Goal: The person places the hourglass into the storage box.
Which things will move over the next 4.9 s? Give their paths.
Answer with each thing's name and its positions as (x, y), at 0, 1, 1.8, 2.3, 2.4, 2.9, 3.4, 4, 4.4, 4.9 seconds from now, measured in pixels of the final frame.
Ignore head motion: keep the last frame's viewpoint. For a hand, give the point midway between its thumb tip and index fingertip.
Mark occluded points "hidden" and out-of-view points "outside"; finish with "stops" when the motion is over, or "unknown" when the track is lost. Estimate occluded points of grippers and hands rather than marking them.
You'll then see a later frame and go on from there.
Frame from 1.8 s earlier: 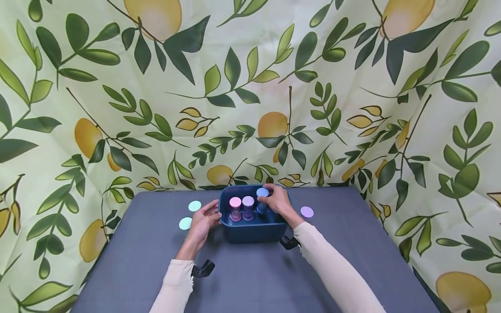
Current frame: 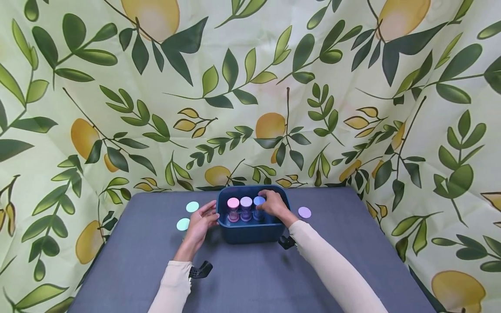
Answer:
purple hourglass: (303, 217) (303, 217) (303, 217) (303, 217) (303, 217) (303, 217) (303, 217) (301, 219) (301, 219) (305, 207)
right hand: (260, 202) (276, 189) (301, 197) (309, 205) (311, 206) (310, 209) (308, 213) (307, 214) (308, 212) (313, 199)

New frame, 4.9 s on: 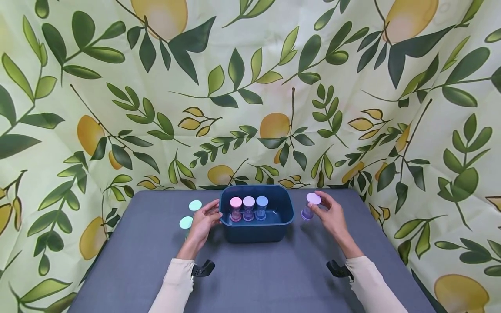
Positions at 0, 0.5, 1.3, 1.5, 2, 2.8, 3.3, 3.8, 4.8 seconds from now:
purple hourglass: (310, 207) (309, 193) (297, 188) (292, 188) (276, 192) (250, 203) (240, 210) (235, 215) (233, 221)
right hand: (316, 200) (316, 185) (303, 179) (298, 179) (280, 183) (251, 196) (241, 204) (234, 210) (233, 221)

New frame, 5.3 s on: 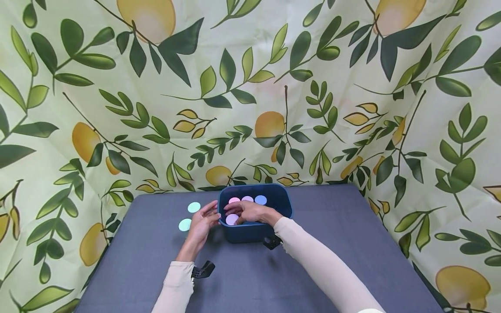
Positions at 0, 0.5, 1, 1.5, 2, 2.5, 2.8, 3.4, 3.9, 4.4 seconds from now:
left hand: (220, 209) (220, 210) (220, 209) (220, 209) (220, 209) (220, 208) (220, 208) (220, 208) (218, 207) (206, 206)
right hand: (230, 219) (242, 208) (256, 200) (275, 193) (288, 192) (295, 195) (294, 198) stops

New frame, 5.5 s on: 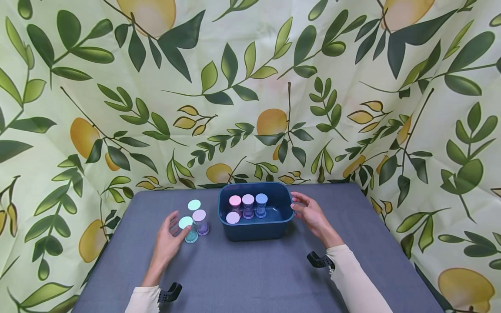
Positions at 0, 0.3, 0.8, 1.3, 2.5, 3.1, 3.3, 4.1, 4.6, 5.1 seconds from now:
green hourglass: (189, 230) (189, 230) (189, 230) (183, 229) (186, 208) (214, 197) (225, 196) (255, 199) (270, 204) (274, 211)
left hand: (184, 221) (184, 224) (186, 224) (181, 223) (184, 201) (213, 190) (225, 190) (257, 193) (272, 200) (278, 209)

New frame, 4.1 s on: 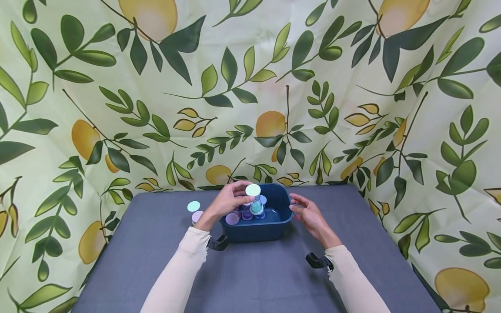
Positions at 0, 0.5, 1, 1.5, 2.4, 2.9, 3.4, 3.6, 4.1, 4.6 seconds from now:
green hourglass: (254, 199) (269, 204) (273, 212) (275, 216) stops
left hand: (256, 194) (271, 200) (277, 210) (279, 217) (279, 219) (269, 212) (259, 211) (254, 209) (230, 200) (209, 204)

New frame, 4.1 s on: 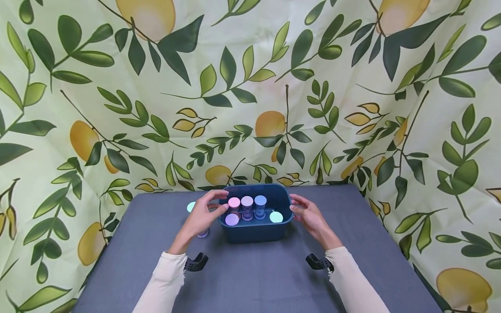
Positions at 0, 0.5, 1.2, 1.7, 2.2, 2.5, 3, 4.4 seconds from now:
purple hourglass: (202, 230) (202, 230) (202, 230) (202, 230) (200, 224) (200, 225) (196, 227) (201, 204)
left hand: (230, 201) (208, 205) (194, 213) (197, 220) (199, 220) (199, 219) (195, 221) (200, 197)

